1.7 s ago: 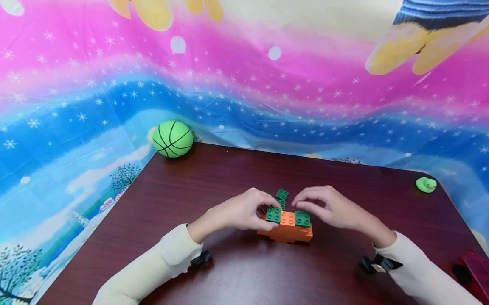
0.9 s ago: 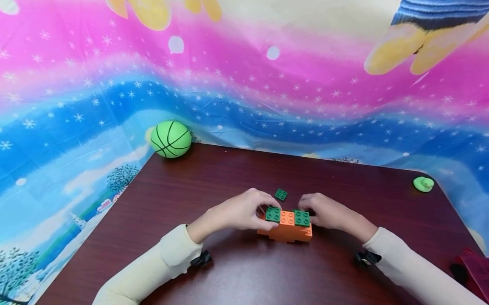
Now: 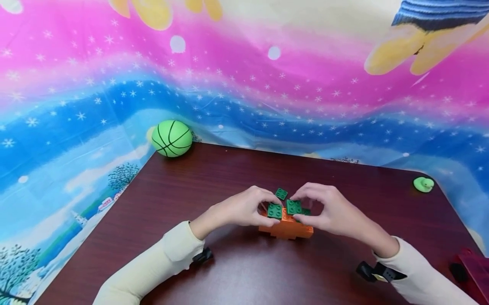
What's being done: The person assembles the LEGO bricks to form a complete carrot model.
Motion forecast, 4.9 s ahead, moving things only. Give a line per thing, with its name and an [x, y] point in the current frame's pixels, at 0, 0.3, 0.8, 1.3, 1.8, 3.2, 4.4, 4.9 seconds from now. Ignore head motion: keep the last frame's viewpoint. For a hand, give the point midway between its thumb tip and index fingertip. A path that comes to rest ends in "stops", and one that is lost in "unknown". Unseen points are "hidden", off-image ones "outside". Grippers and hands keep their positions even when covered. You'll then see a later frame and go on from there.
green square LEGO brick: [281, 194] [281, 194] [281, 194] [281, 194] [281, 194] [284, 196] [311, 212] [310, 212]
left hand: [276, 216] [276, 216] [276, 216] [277, 215] [269, 202] [282, 204] [288, 215] [287, 215]
right hand: [289, 209] [283, 213] [283, 215] [284, 216] [284, 217] [282, 198] [306, 215] [305, 219]

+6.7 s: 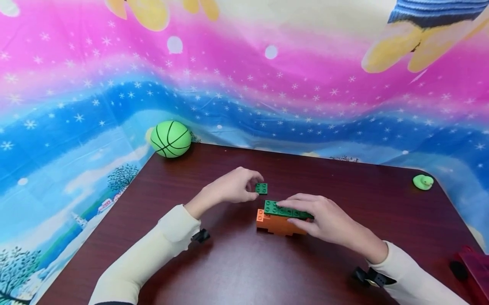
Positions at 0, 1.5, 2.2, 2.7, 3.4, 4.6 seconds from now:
orange and green LEGO carrot model: [282, 221] [283, 221] [283, 221] [283, 221] [285, 220] [290, 196]
green square LEGO brick: [285, 211] [286, 212] [286, 212] [286, 212] [287, 208] [291, 175]
green square LEGO brick: [305, 214] [305, 215] [306, 216] [306, 215] [309, 209] [310, 176]
green square LEGO brick: [261, 188] [265, 205] [265, 205] [265, 204] [265, 204] [272, 171]
left hand: [257, 190] [265, 208] [265, 208] [265, 208] [258, 223] [270, 194]
right hand: [279, 214] [279, 216] [280, 216] [280, 216] [294, 219] [301, 199]

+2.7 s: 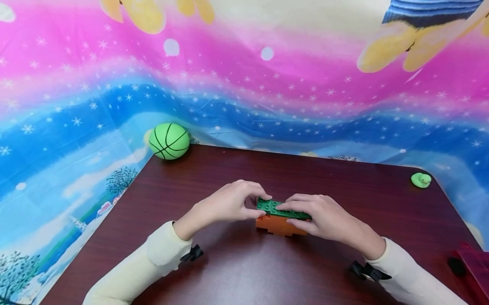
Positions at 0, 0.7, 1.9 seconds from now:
orange and green LEGO carrot model: [281, 221] [283, 221] [288, 197]
green square LEGO brick: [284, 212] [285, 209] [289, 176]
green square LEGO brick: [304, 215] [307, 209] [308, 176]
green square LEGO brick: [263, 205] [264, 204] [270, 171]
left hand: [263, 209] [257, 224] [269, 195]
right hand: [278, 216] [292, 219] [299, 199]

